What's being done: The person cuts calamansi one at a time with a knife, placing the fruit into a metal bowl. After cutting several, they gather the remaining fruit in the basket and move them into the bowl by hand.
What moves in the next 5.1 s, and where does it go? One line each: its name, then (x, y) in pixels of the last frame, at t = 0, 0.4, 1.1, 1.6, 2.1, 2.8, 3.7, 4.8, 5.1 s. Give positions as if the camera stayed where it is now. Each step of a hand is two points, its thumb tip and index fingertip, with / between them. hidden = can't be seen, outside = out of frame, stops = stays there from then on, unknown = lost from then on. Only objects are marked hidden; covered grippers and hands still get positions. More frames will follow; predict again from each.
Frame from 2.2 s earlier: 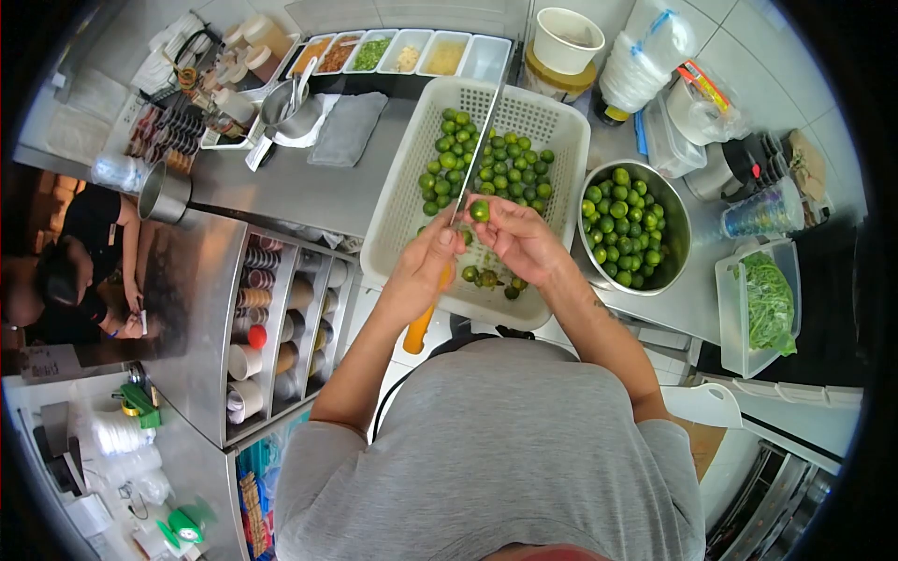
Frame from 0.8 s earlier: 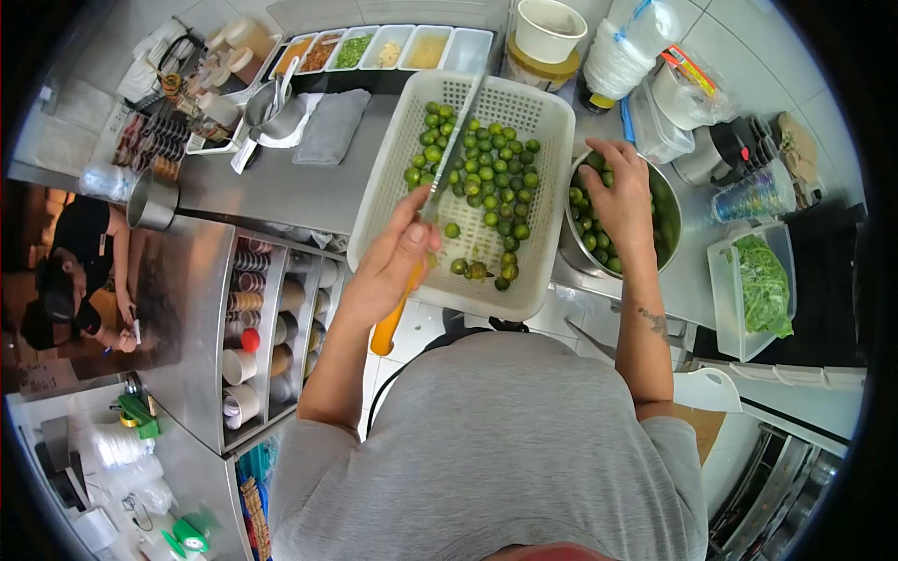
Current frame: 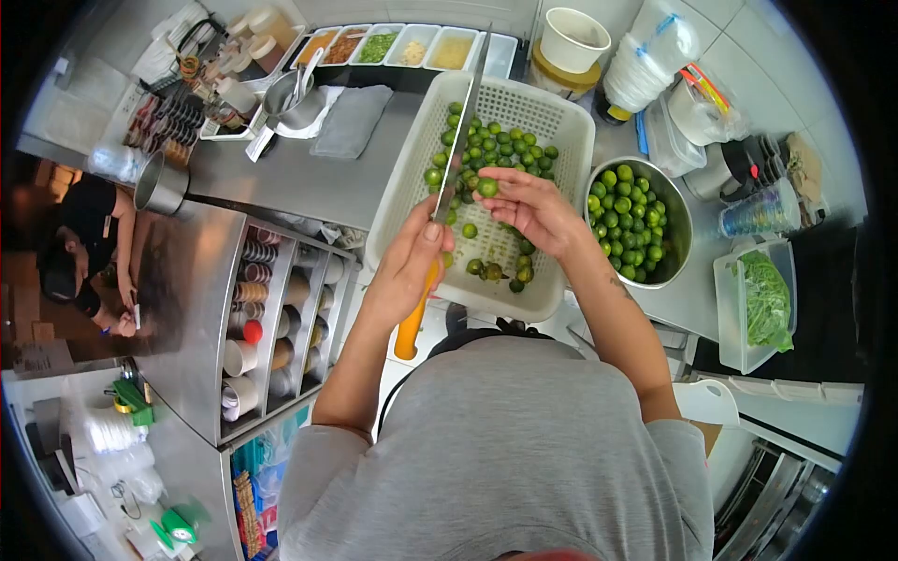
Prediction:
orange-handled knife: (446, 201) (509, 214) (538, 213) (545, 230) (560, 204) (506, 206) (551, 210) (560, 208) (500, 198)
green calamansi: (487, 187) (511, 195) (533, 211) (555, 193) (576, 201) hidden hidden hidden hidden
green calamansi: hidden hidden hidden hidden hidden hidden (556, 207) (590, 207) hidden
left hand: (434, 223)/(445, 197) (500, 239)/(496, 204) (525, 246)/(517, 209) (521, 269)/(521, 219) (548, 220)/(544, 197) (504, 221)/(500, 197) (545, 230)/(542, 208) (545, 229)/(544, 200) (500, 219)/(486, 183)
right hand: (500, 186)/(486, 175) (518, 199)/(502, 178) (534, 218)/(522, 196) (557, 204)/(553, 186) (573, 214)/(577, 192) (511, 218)/(500, 209) (562, 214)/(551, 190) (598, 218)/(592, 196) (531, 224)/(517, 208)

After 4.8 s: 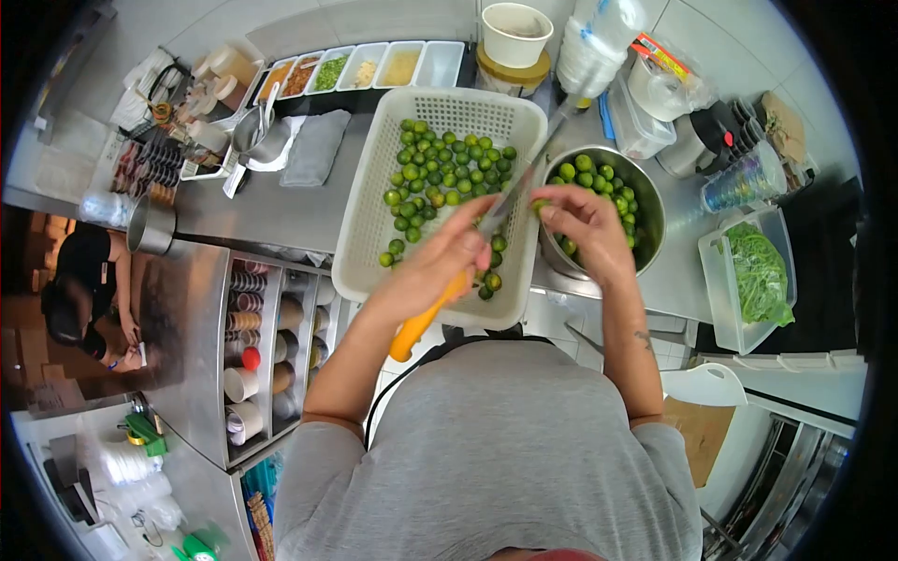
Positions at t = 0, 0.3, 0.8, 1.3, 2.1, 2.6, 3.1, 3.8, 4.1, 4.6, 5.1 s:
orange-handled knife: (498, 213) (443, 211) (440, 208) (468, 213) (500, 212) (442, 201) (424, 214) (478, 216) (492, 235) (498, 227) (430, 215)
green calamansi: hidden hidden (475, 199) (492, 204) (527, 208) hidden hidden hidden hidden hidden hidden
green calamansi: hidden hidden hidden hidden hidden hidden (448, 225) (506, 219) (516, 209) (496, 210) hidden
left hand: (478, 238)/(485, 206) (442, 232)/(429, 198) (433, 233)/(439, 208) (460, 238)/(464, 225) (482, 227)/(490, 213) (434, 228)/(428, 193) (419, 238)/(421, 215) (467, 245)/(478, 224) (477, 273)/(470, 235) (480, 266)/(476, 215) (432, 223)/(433, 200)
right hand: (548, 216)/(540, 194) (486, 230)/(471, 216) (487, 195)/(466, 182) (503, 206)/(486, 189) (534, 211)/(528, 195) (467, 231)/(456, 223) (457, 230)/(450, 225) (507, 228)/(494, 203) (516, 213)/(508, 193) (502, 221)/(497, 200) (540, 207)/(538, 181)

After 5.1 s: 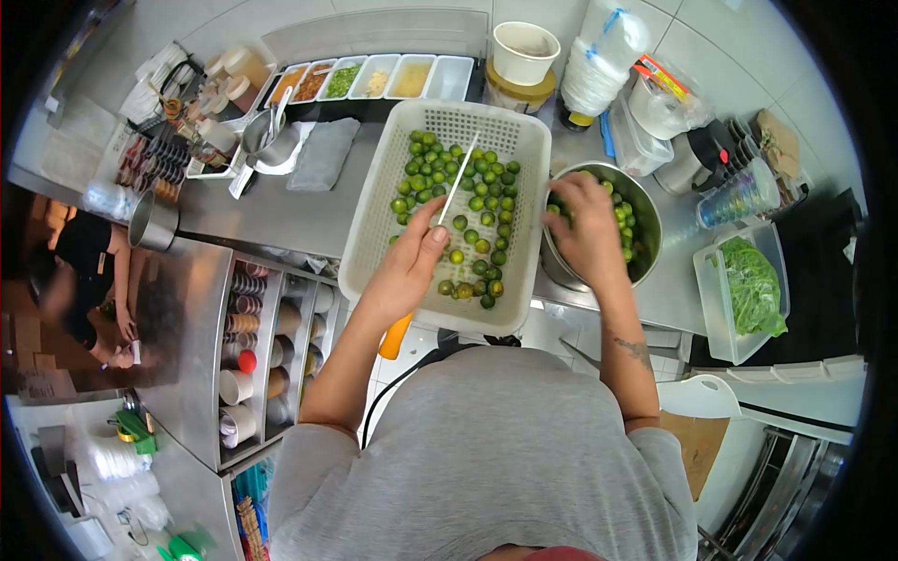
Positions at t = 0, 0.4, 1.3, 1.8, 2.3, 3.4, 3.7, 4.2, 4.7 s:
orange-handled knife: (441, 222) (432, 212) (495, 210) (445, 241) (429, 244) (429, 244) (429, 244) (429, 232) (388, 212)
left hand: (443, 229)/(443, 208) (428, 239)/(428, 212) (488, 236)/(486, 201) (445, 236)/(440, 200) (399, 247)/(446, 185) (452, 212)/(436, 164) (462, 164)/(468, 143) (428, 219)/(406, 199) (407, 240)/(410, 213)
right hand: (544, 218)/(543, 193) (450, 232)/(445, 222) (520, 226)/(510, 195) (515, 247)/(505, 199) (570, 270)/(495, 183) (508, 174)/(484, 180) (471, 161)/(428, 130) (480, 244)/(475, 228) (484, 220)/(468, 208)

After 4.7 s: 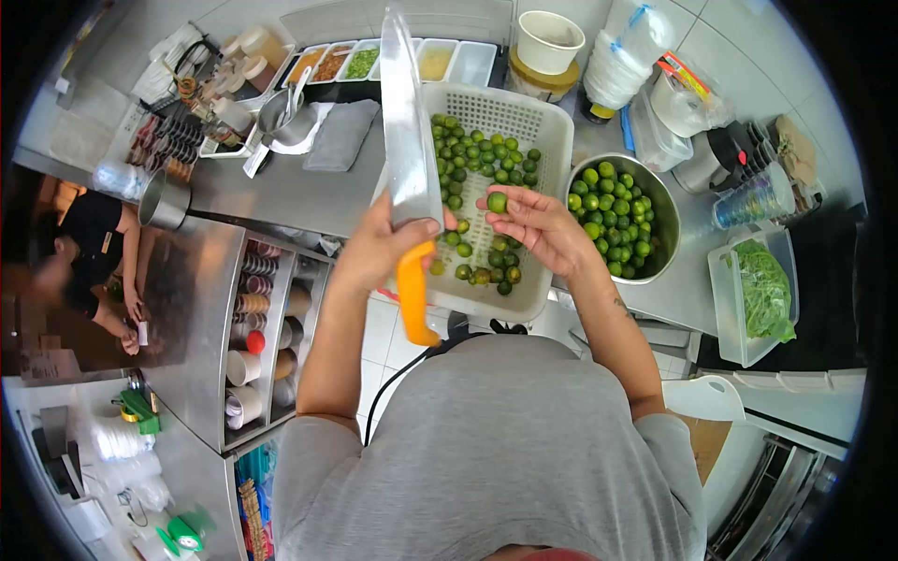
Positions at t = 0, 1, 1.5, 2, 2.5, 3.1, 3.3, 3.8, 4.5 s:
orange-handled knife: (414, 189) (509, 209) (517, 219) (486, 197) (456, 191) (499, 187) (508, 191) (515, 213) (535, 224)
green calamansi: (497, 202) (519, 204) (508, 210) hidden hidden hidden hidden hidden hidden
green calamansi: hidden hidden hidden hidden hidden (503, 194) (508, 199) (524, 188) (558, 214)
left hand: (430, 220)/(433, 194) (494, 230)/(496, 208) (502, 246)/(492, 210) (468, 202)/(490, 203) (438, 215)/(459, 202) (483, 206)/(487, 190) (490, 210)/(497, 197) (495, 244)/(491, 201) (523, 238)/(514, 203)
right hand: (507, 204)/(490, 191) (524, 213)/(518, 192) (512, 223)/(512, 203) (582, 210)/(585, 179) (478, 208)/(472, 202) (515, 196)/(503, 180) (515, 200)/(507, 186) (532, 198)/(528, 179) (555, 225)/(559, 205)

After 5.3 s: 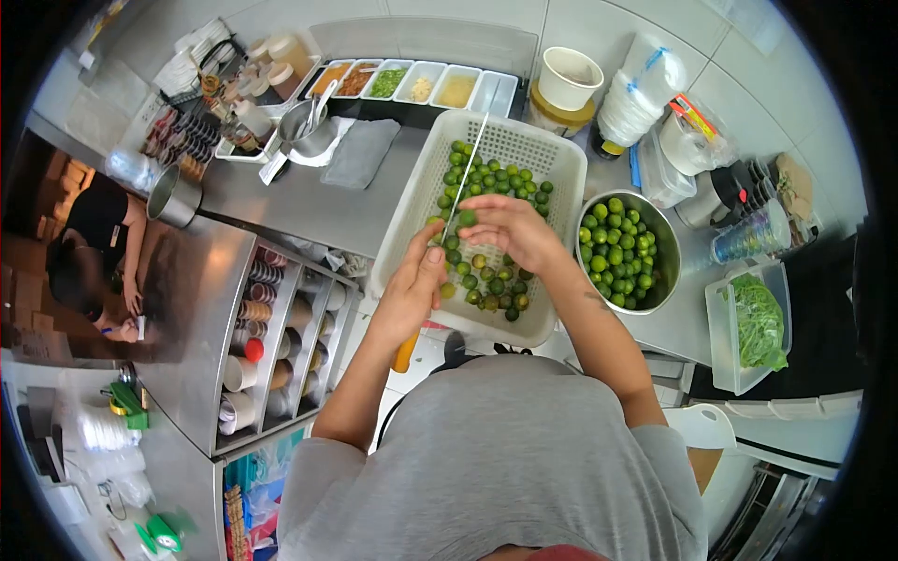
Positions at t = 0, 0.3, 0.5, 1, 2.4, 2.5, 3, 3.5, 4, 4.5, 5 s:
orange-handled knife: (448, 227) (480, 224) (510, 229) (519, 242) (449, 216) (450, 211) (516, 219) (527, 245) (554, 233) (481, 217) (445, 215)
green calamansi: (467, 217) (512, 216) (524, 219) (526, 217) hidden hidden hidden hidden hidden hidden hidden
green calamansi: hidden hidden hidden hidden (462, 210) (480, 204) (524, 224) (532, 216) hidden hidden hidden
left hand: (439, 248)/(438, 228) (467, 243)/(467, 229) (496, 254)/(489, 230) (510, 265)/(501, 227) (437, 235)/(443, 224) (435, 230)/(445, 222) (503, 230)/(509, 226) (522, 263)/(510, 229) (547, 247)/(538, 229) (473, 224)/(478, 214) (431, 232)/(441, 220)
right hand: (479, 218)/(465, 210) (522, 216)/(504, 201) (536, 217)/(521, 201) (532, 228)/(521, 207) (472, 211)/(462, 204) (490, 202)/(475, 194) (530, 229)/(515, 210) (546, 219)/(536, 203) (552, 238)/(540, 228) (583, 212)/(581, 189) (467, 226)/(455, 217)

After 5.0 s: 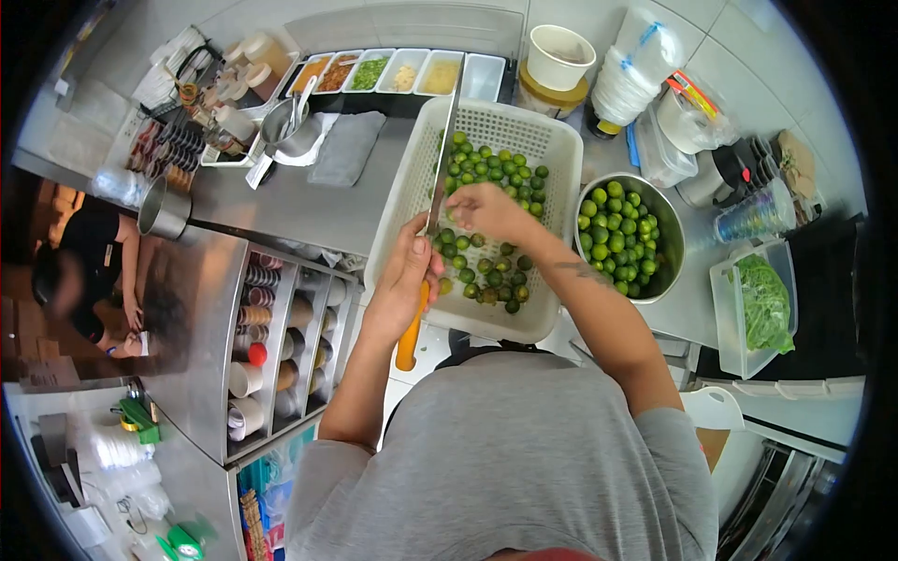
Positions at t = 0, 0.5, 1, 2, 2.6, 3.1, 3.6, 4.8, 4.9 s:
orange-handled knife: (434, 213) (495, 231) (521, 218) (470, 219) (452, 214) (504, 221) (518, 239) (490, 227) (485, 224)
left hand: (419, 234)/(431, 217) (491, 249)/(477, 214) (514, 237)/(501, 219) (453, 225)/(479, 230) (436, 228)/(462, 228) (497, 231)/(497, 213) (511, 258)/(506, 227) (475, 235)/(484, 233) (468, 235)/(479, 231)
right hand: (461, 218)/(448, 210) (513, 201)/(501, 186) (518, 223)/(507, 206) (533, 261)/(520, 253) (533, 199)/(509, 198) (528, 223)/(516, 198) (538, 227)/(522, 210) (516, 264)/(510, 253) (508, 263)/(504, 251)

